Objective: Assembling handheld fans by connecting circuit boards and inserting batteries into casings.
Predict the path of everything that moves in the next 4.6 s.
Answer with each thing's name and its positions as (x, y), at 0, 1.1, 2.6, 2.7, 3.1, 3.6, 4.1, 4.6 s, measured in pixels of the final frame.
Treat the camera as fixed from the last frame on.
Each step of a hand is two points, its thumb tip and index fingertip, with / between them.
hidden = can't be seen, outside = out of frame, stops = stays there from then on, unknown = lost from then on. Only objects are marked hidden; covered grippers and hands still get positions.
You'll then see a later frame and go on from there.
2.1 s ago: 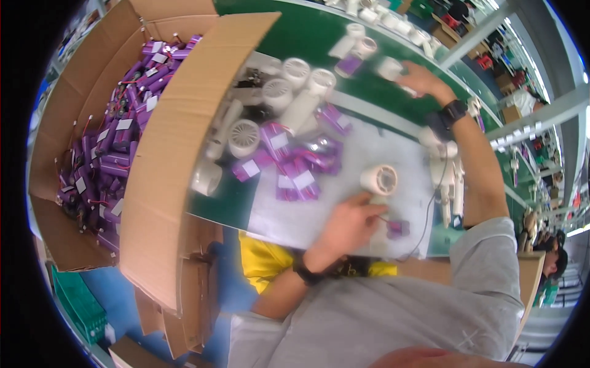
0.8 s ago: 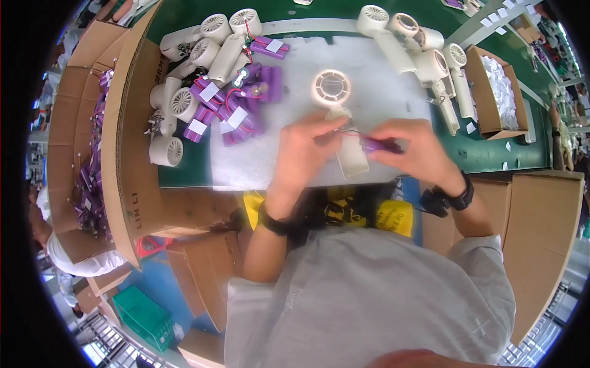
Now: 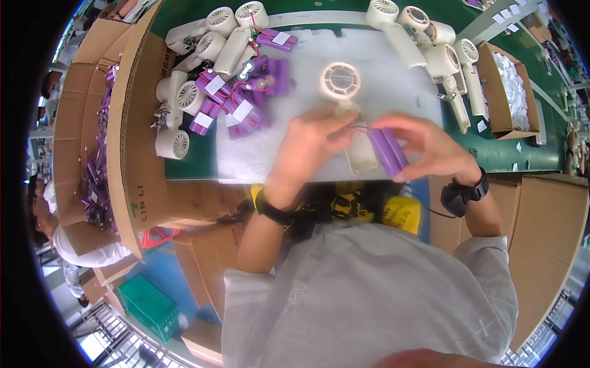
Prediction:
white handheld fan casing: (350, 115) (351, 111) (355, 123) (355, 122) (362, 119) (381, 122) outside outside
purple battery pack: (388, 152) (363, 152) (363, 160) (364, 159) (370, 157) (387, 160) outside outside
left hand: (343, 132)/(352, 112) (344, 130)/(356, 112) (357, 152)/(356, 112) (357, 152)/(356, 113) (357, 151)/(359, 116) (364, 154)/(366, 117) (341, 135)/(341, 108) (327, 129)/(328, 108)
right hand: (397, 182)/(370, 122) (373, 176)/(363, 145) (370, 158)/(373, 141) (370, 153)/(371, 135) (357, 134)/(356, 127) (375, 178)/(367, 140) (333, 164)/(292, 137) (398, 294)/(391, 299)

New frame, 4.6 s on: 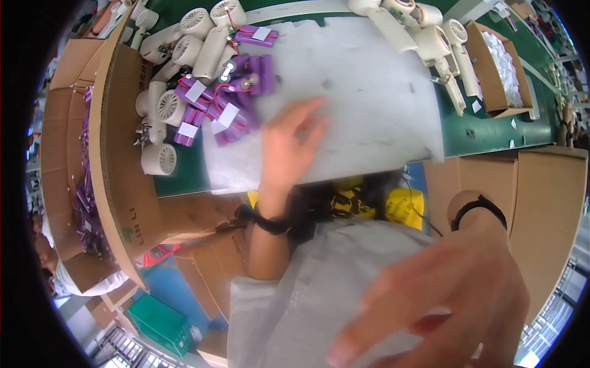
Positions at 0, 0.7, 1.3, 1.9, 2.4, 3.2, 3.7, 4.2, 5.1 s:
white handheld fan casing: (382, 20) (385, 16) (374, 33) (395, 72) (395, 72) (395, 72) (395, 72) (392, 73) (390, 71)
purple battery pack: (257, 36) (257, 36) (257, 36) (228, 55) (369, 1) (388, 107) (390, 107) (399, 107) (421, 102)
small green circuit board: hidden hidden hidden hidden (394, 82) (355, 109) (348, 106) (353, 106) (362, 108)
left hand: (323, 122)/(322, 100) (330, 120)/(330, 106) (304, 117)/(302, 108) (206, 31)/(194, 36) outside (364, 119)/(356, 97) (353, 116)/(355, 97) (358, 117)/(365, 103) (368, 118)/(368, 97)
right hand: (422, 294)/(418, 302) (414, 52)/(399, 34) (400, 50)/(397, 36) (381, 123)/(384, 111) (416, 61)/(443, 23) (384, 109)/(379, 90) (385, 108)/(381, 89) (391, 112)/(390, 90) (404, 109)/(408, 93)

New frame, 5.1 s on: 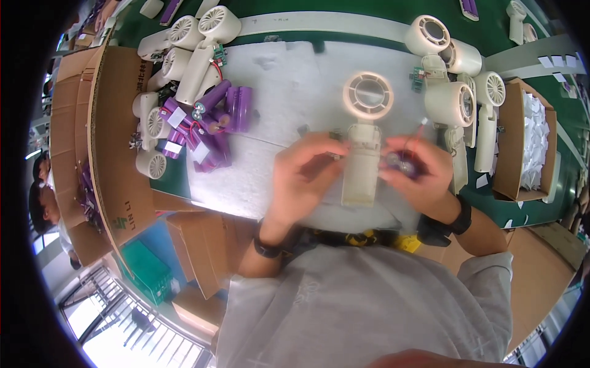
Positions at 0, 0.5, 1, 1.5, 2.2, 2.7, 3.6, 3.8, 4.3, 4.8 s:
white handheld fan casing: (364, 138) (367, 149) (366, 154) stops
purple battery pack: (404, 164) (404, 176) (397, 189) hidden hidden hidden hidden (396, 178) (392, 176) (388, 180)
small green circuit board: (336, 155) (347, 159) (344, 172) (341, 166) (344, 160) (343, 159) (351, 160) (361, 160) (366, 163) (364, 167)
left hand: (340, 167)/(343, 149) (349, 171)/(356, 153) (348, 179)/(355, 169) (346, 183)/(354, 151) (343, 176)/(343, 150) (341, 176)/(340, 147) (344, 176)/(353, 150) (347, 173)/(358, 147) (347, 176)/(357, 160) (347, 179)/(357, 165)
right hand: (379, 170)/(390, 153) (382, 172)/(384, 166) (376, 177)/(376, 176) (373, 176)/(368, 166) (375, 174)/(369, 167) (376, 176)/(368, 167) (376, 179)/(371, 172) (372, 168)/(371, 153) (366, 172)/(367, 156) (364, 175)/(362, 160)

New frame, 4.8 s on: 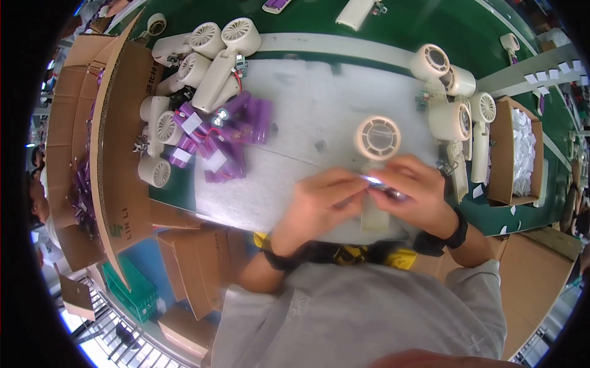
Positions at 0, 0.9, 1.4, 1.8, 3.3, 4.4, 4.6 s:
left hand: (356, 194)/(367, 179) (361, 189)/(379, 159) (362, 190)/(382, 159) (365, 188)/(382, 159) (366, 194)/(385, 178) (353, 192)/(372, 178) (353, 194)/(372, 180)
right hand: (373, 189)/(373, 174) (382, 187)/(384, 177) (384, 187)/(389, 181) (387, 184)/(388, 173) (420, 206)/(424, 200) (430, 198)/(430, 189) (529, 161)/(533, 155)

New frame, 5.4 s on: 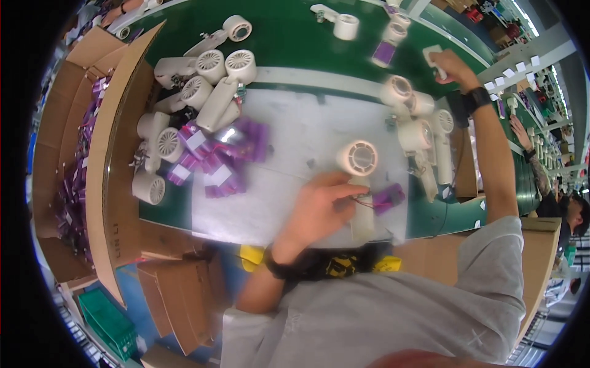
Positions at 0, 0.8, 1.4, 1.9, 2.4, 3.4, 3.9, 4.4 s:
white handheld fan casing: (435, 61) (267, 77) (267, 94) stops
white handheld fan casing: (337, 20) (337, 20) (365, 27) (312, 101) (298, 100) stops
white handheld fan casing: (221, 36) (221, 36) (221, 36) (221, 36) (221, 36) (221, 36) (313, 35) (367, 30)
left hand: (347, 205)/(362, 189) (350, 203)/(365, 187) (359, 205)/(373, 188) (356, 203)/(371, 187) (349, 204)/(365, 187) (351, 202)/(367, 187) (353, 201)/(369, 186) (362, 200)/(375, 184)
right hand: (427, 55)/(431, 59) (243, 95)/(256, 102) (364, 32)/(373, 20) (297, 100)/(318, 92) (410, 314)/(405, 316) (482, 134)/(483, 130) (290, 44)/(277, 34) (390, 21)/(385, 18)

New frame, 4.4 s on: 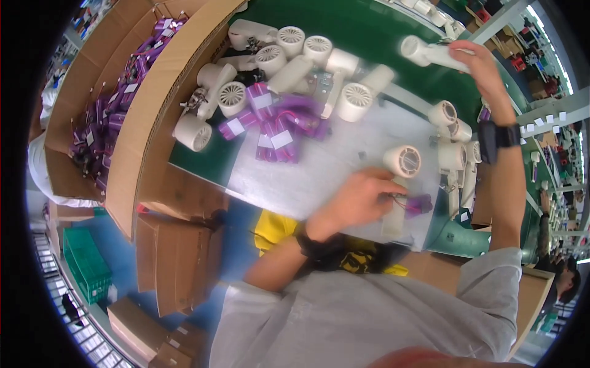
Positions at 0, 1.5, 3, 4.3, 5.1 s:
purple battery pack: (419, 205) (419, 205) (420, 223) (387, 221) (388, 218)
white handheld fan casing: (435, 53) (308, 162) stops
right hand: (451, 51)/(447, 47) (564, 275)/(585, 222) (424, 253)/(409, 195) (382, 242)/(391, 204) (387, 237)/(398, 223)

